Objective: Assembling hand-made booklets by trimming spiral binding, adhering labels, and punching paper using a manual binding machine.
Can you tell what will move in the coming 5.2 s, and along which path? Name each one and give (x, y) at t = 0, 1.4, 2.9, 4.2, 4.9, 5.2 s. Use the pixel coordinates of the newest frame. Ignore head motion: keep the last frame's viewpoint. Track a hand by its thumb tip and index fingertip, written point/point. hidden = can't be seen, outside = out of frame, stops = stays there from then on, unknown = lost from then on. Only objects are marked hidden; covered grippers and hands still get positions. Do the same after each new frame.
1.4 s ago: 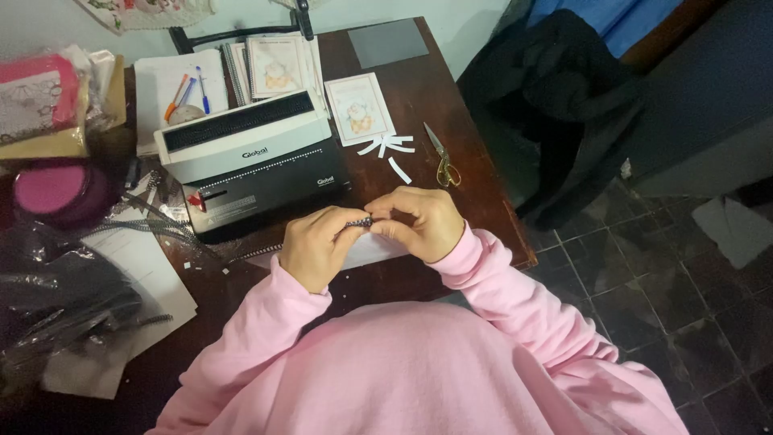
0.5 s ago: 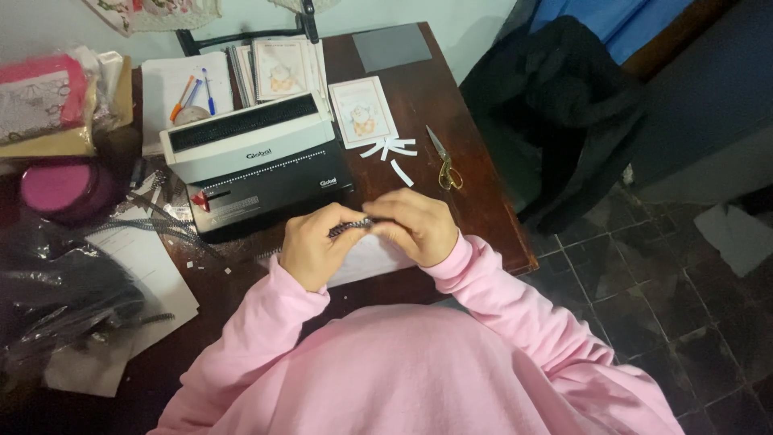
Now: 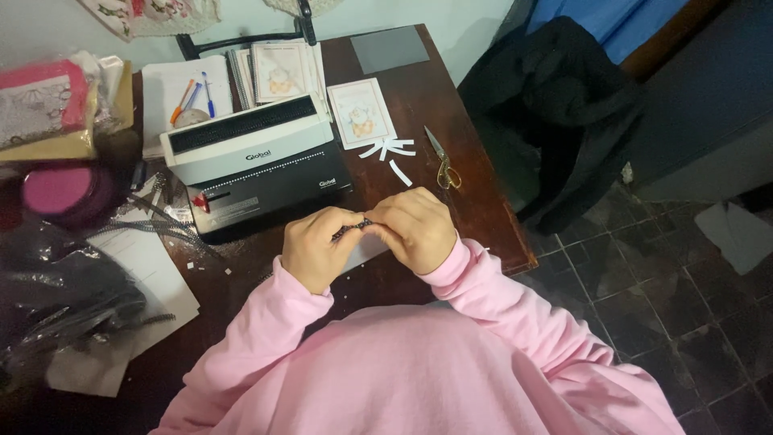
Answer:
spiral-bound booklet with illustrated cover: (365, 247) (369, 240) (284, 222) (293, 181) (364, 183) (361, 187)
gold-handled scissors: (443, 162) (443, 162) (440, 159) (420, 181) (389, 244) (384, 247)
black spiral coil offcut: hidden hidden hidden (272, 243) (326, 240) (325, 250)
left hand: (361, 226)/(356, 218) (357, 214)/(348, 207) (264, 250)/(264, 223) (272, 224)/(275, 183) (331, 221)/(343, 178) (328, 231)/(342, 188)
right hand: (366, 231)/(370, 215) (390, 228)/(405, 165) (440, 185)/(452, 183) (429, 228)/(423, 223) (408, 302)/(427, 274) (405, 305)/(426, 277)

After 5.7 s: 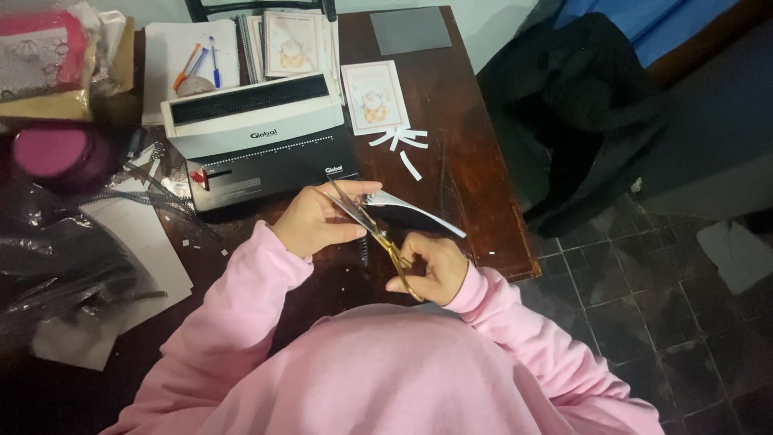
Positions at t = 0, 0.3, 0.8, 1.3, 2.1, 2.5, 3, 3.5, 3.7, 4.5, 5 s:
spiral-bound booklet with illustrated cover: (405, 213) (380, 179) (315, 211) (323, 203) (376, 188) (390, 118) (422, 116) (439, 121) (431, 124) (383, 144) (384, 147)
gold-handled scissors: (384, 240) (378, 242) (490, 227) (479, 222) stops
black spiral coil offcut: (364, 244) (357, 251) (305, 263) hidden hidden hidden hidden hidden hidden hidden hidden
left hand: (361, 235)/(376, 189) (351, 230)/(366, 189) (304, 249)/(317, 213) (288, 267)/(312, 259) (178, 141)/(164, 121) (273, 178)/(277, 160) (316, 193)/(312, 179) (324, 183)/(319, 169) (316, 178)/(309, 159) (291, 184)/(283, 176) (286, 199)/(286, 195)
right hand: (389, 287)/(414, 269) (388, 290)/(414, 270) (486, 250)/(499, 245) (381, 199)/(348, 213) (398, 220)/(404, 204) (389, 173)/(407, 144) (421, 182)/(441, 143) (432, 188)/(455, 152) (421, 189)/(445, 152) (402, 195)/(416, 170) (402, 201)/(414, 175)

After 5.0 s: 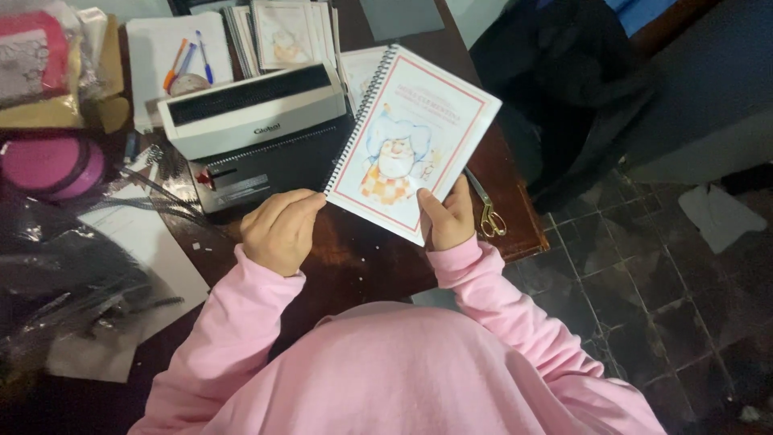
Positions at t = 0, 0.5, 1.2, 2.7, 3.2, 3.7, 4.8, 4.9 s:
spiral-bound booklet with illustrated cover: (411, 143) (381, 214) (385, 223) (374, 226) stops
printed name label: hidden hidden hidden hidden hidden (227, 157) (381, 227) (381, 227)
left hand: (315, 201)/(316, 197) (403, 229)/(388, 222) (340, 232)/(345, 236) (189, 193)/(194, 190) (181, 196)/(189, 193) (225, 157)/(213, 146) (379, 219)/(380, 205) (380, 217)/(381, 204)
right hand: (424, 194)/(434, 167) (400, 237)/(407, 227) (403, 229)/(409, 223) (384, 288)/(396, 278) (375, 282)/(386, 273) (318, 203)/(321, 202) (384, 212)/(388, 210) (386, 211)/(387, 209)

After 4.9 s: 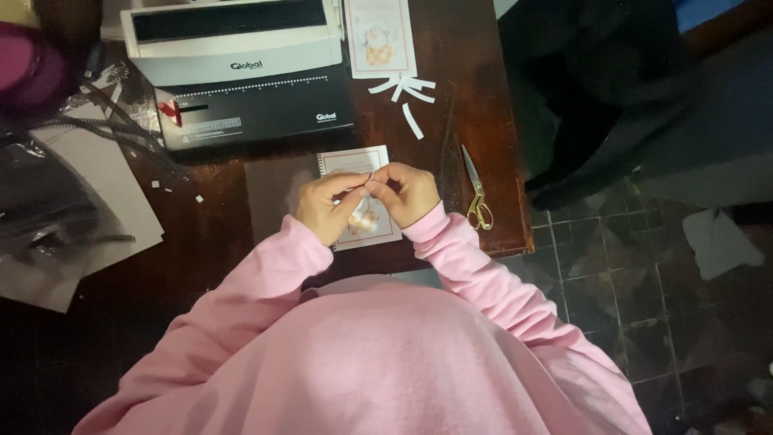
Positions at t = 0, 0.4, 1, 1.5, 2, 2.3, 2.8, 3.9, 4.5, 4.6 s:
printed name label: (362, 202) (362, 198) (359, 199) (362, 196) (368, 192) (368, 199) (363, 195) (329, 198) (365, 196) (356, 200)
white label backing strip: hidden hidden hidden hidden (372, 196) (372, 203) (367, 196) (414, 79) stops
left hand: (364, 191)/(367, 176) (364, 186)/(368, 171) (361, 185)/(365, 172) (360, 185)/(365, 170) (359, 185)/(364, 180) (359, 188)/(363, 189) (359, 184)/(359, 182) (316, 171)/(332, 227) (350, 186)/(361, 258) (348, 189)/(355, 260)
right hand: (370, 185)/(372, 183) (371, 179)/(371, 178) (368, 179)/(372, 177) (372, 178)/(372, 176) (375, 177)/(377, 179) (372, 183)/(371, 187) (366, 182)/(368, 181) (387, 135)/(386, 125) (380, 190)/(378, 188) (381, 186)/(379, 183)

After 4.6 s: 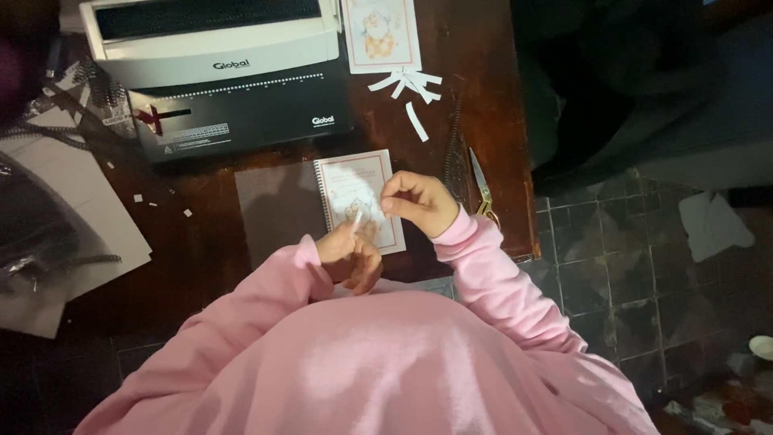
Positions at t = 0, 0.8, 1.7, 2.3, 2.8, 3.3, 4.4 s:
printed name label: (359, 219) (367, 166) (358, 168) (359, 169) (359, 170) (360, 168) (359, 162)
left hand: (350, 208)/(358, 282) (347, 169)/(347, 171) (344, 166)/(338, 165) (345, 169)/(338, 167) (345, 171)/(332, 169) (346, 170)/(330, 168) (346, 229)/(338, 215)
right hand: (385, 205)/(383, 202) (385, 164)/(388, 166) (372, 164)/(379, 164) (370, 169)/(380, 167) (374, 168)/(391, 161) (369, 164)/(392, 157) (403, 267)/(403, 236)

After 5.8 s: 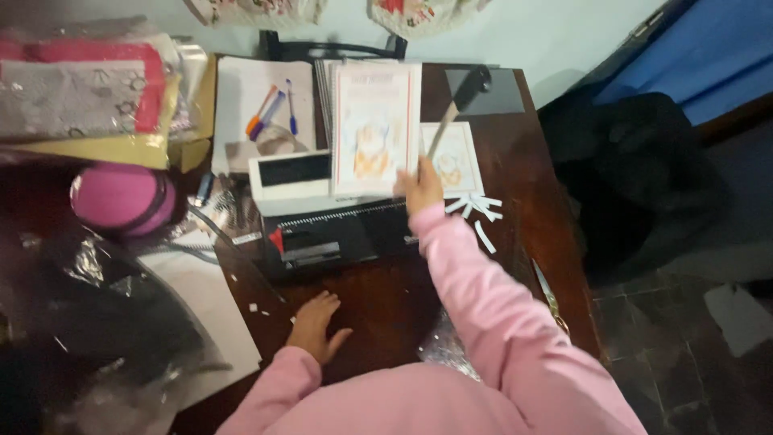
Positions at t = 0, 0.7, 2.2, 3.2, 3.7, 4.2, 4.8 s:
spiral-bound booklet with illustrated cover: (374, 129) (382, 100) (387, 97) stops
printed name label: (378, 79) (384, 70) hidden hidden hidden (399, 64) (399, 64)
left hand: (347, 331)/(338, 301) (345, 338)/(337, 307) (338, 340)/(329, 316) (334, 289)/(337, 293) (350, 371)/(351, 337) (361, 375)/(346, 326) (347, 361)/(342, 342)
right hand: (401, 172)/(411, 153) (398, 109)/(415, 88) (480, 359)/(481, 341) (482, 389)/(489, 374) (484, 240)/(501, 235) (444, 147)/(453, 118) (454, 159)/(457, 117)

